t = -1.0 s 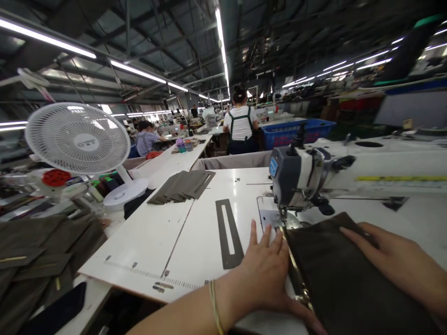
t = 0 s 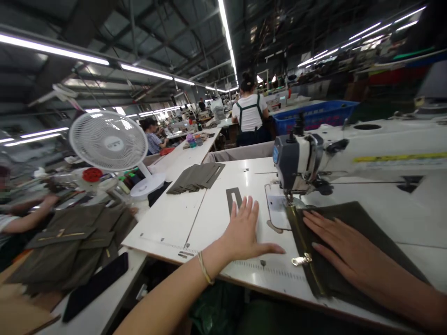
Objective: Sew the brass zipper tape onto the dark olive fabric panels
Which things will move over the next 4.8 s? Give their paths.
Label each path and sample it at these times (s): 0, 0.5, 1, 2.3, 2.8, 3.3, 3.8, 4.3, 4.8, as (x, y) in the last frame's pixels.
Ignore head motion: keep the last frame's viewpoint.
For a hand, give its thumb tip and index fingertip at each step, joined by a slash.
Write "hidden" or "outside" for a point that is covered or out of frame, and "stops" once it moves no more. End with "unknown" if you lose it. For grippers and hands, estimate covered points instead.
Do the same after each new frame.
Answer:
dark olive fabric panel with brass zipper: (346, 249) (345, 250) (345, 250) (347, 241) (349, 243) (342, 234) (336, 220) (329, 213) (344, 233)
slotted olive fabric strip: (236, 207) (246, 250) (252, 246) (282, 239) (288, 239) (300, 236) (302, 225) (301, 219) (307, 235)
left hand: (288, 268)/(262, 207) (243, 286)/(257, 248) (245, 221)/(259, 218) (288, 224)/(300, 221) (288, 222)/(303, 217) (295, 218)/(297, 218) (296, 210)/(297, 210) stops

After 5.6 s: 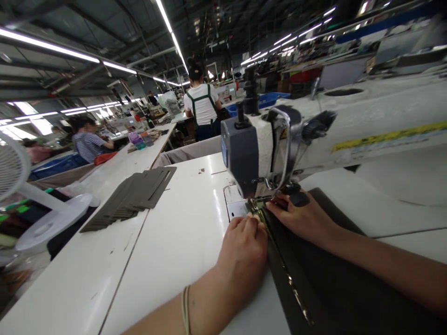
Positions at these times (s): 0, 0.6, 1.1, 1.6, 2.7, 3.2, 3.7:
dark olive fabric panel with brass zipper: (332, 268) (320, 256) (320, 248) (325, 245) (335, 251) (339, 251) (330, 236)
slotted olive fabric strip: (286, 272) (283, 265) (282, 257) (282, 257) (279, 257) (281, 254) (275, 238)
left hand: (262, 235)/(264, 229) (264, 236)/(266, 232) (264, 233)/(267, 228) (265, 232)/(268, 227) (256, 237)/(265, 224) (272, 260)/(275, 249) (266, 242)/(268, 237)
right hand: (268, 201)/(273, 208) (294, 218)/(281, 215) (302, 233)/(274, 228) (302, 230)/(274, 226) (333, 325)/(294, 309) outside/(298, 322) (330, 307)/(288, 298)

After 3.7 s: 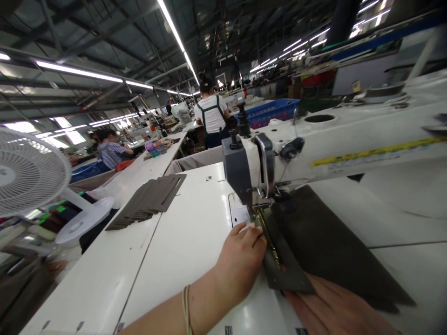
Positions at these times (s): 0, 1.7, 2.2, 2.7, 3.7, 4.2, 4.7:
dark olive fabric panel with brass zipper: (321, 242) (290, 218) (295, 219) (299, 218) (301, 222) (303, 220) (304, 219)
slotted olive fabric strip: (272, 242) (258, 220) (265, 227) (269, 227) (273, 225) (271, 223) (265, 222)
left hand: (264, 245)/(267, 241) (257, 237)/(263, 234) (255, 251)/(264, 237) (262, 246)/(268, 235) (263, 243)/(269, 234) (262, 246)/(269, 234) (263, 249)/(271, 243)
right hand: (314, 302)/(282, 296) (269, 234)/(262, 239) (273, 220)/(272, 225) (279, 217)/(276, 223) (275, 211)/(275, 215) (275, 207)/(276, 214) (287, 253)/(270, 259)

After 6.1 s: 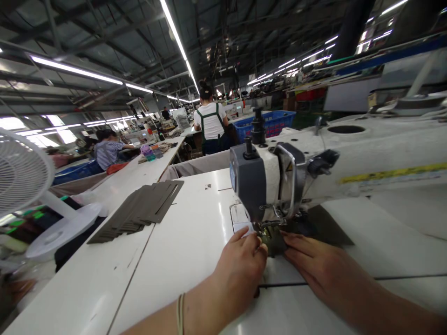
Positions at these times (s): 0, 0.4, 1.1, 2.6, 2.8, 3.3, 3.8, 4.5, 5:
dark olive fabric panel with brass zipper: (307, 226) (305, 224) (302, 223) (348, 298) (327, 290) (351, 292) (361, 300) (342, 296) (346, 290)
slotted olive fabric strip: (270, 233) (268, 230) (265, 232) (344, 255) (334, 259) (324, 243) (321, 238) (321, 236) (326, 227)
left hand: (263, 257)/(269, 255) (262, 249)/(265, 249) (259, 246)/(263, 246) (294, 317)/outside outside outside (272, 257)/(277, 250) (263, 251)/(268, 248) (266, 249)/(268, 249)
right hand: (302, 257)/(281, 261) (293, 246)/(283, 255) (284, 234)/(272, 240) unknown

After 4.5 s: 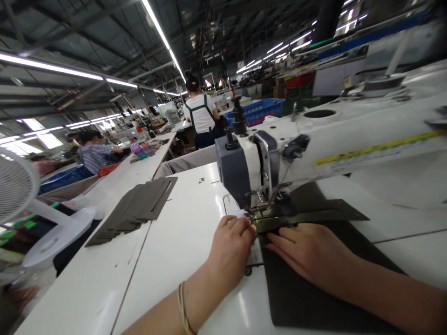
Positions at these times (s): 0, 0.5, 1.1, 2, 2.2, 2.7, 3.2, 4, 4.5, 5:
dark olive fabric panel with brass zipper: (321, 265) (325, 259) (318, 253) (314, 250) (315, 246) (297, 254) (296, 289) (314, 282) (339, 260) (323, 267)
slotted olive fabric strip: (304, 216) (308, 207) (303, 203) (302, 203) (303, 203) (285, 238) (303, 259) (301, 242) (327, 248) (281, 281)
left hand: (254, 235)/(259, 232) (256, 233)/(259, 233) (254, 229)/(258, 228) (252, 225)/(252, 230) (251, 225)/(252, 229) (252, 235)/(254, 236) (259, 259)/(270, 258) (278, 247)/(276, 238) (254, 235)/(258, 240) (261, 253)/(266, 246)
right hand: (271, 240)/(268, 239) (275, 232)/(261, 223) (272, 228)/(259, 221) (271, 222)/(260, 226) (271, 224)/(257, 221) (315, 263)/(296, 234) (356, 291)/(327, 297) (356, 262)/(326, 267) unknown

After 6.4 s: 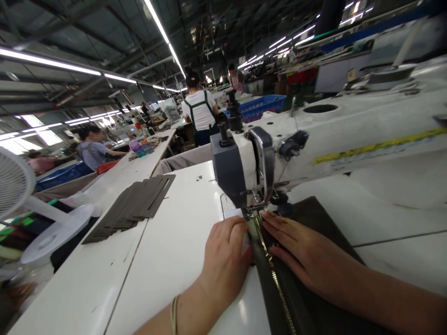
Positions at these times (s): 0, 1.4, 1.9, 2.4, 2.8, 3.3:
dark olive fabric panel with brass zipper: (314, 265) (320, 261) (325, 269) (320, 257) (312, 242) (301, 237)
slotted olive fabric strip: (276, 284) (281, 279) (280, 277) (273, 263) (266, 248) (262, 242)
left hand: (246, 241)/(252, 230) (254, 241)/(258, 235) (262, 264)/(266, 253) (262, 253)/(264, 248) (254, 241)/(260, 233) (248, 238)/(255, 233)
right hand: (278, 245)/(260, 227) (286, 248)/(265, 236) (302, 331)/(275, 300) unknown

